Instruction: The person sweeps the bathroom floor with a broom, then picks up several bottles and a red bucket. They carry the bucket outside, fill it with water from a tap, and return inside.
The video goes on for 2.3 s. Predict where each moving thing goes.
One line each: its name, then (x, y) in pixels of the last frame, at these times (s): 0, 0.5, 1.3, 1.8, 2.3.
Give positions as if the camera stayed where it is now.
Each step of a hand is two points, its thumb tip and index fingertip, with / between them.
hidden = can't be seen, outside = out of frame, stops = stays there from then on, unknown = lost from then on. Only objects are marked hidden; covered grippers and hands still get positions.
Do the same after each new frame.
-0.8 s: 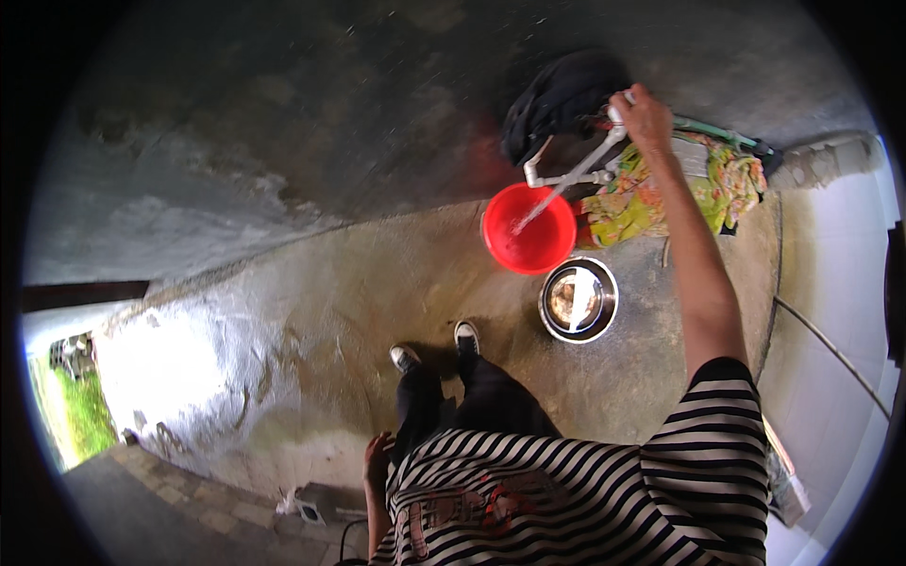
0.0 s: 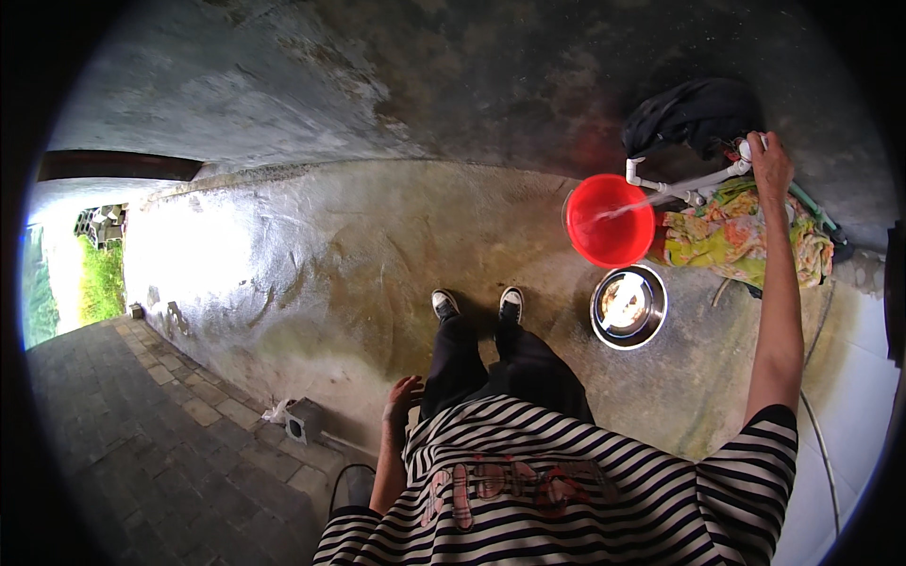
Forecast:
left hand: (412, 378)/(418, 377) (412, 378)/(419, 379) (405, 391)/(408, 390) (435, 411)/(436, 412) (452, 391)/(454, 394)

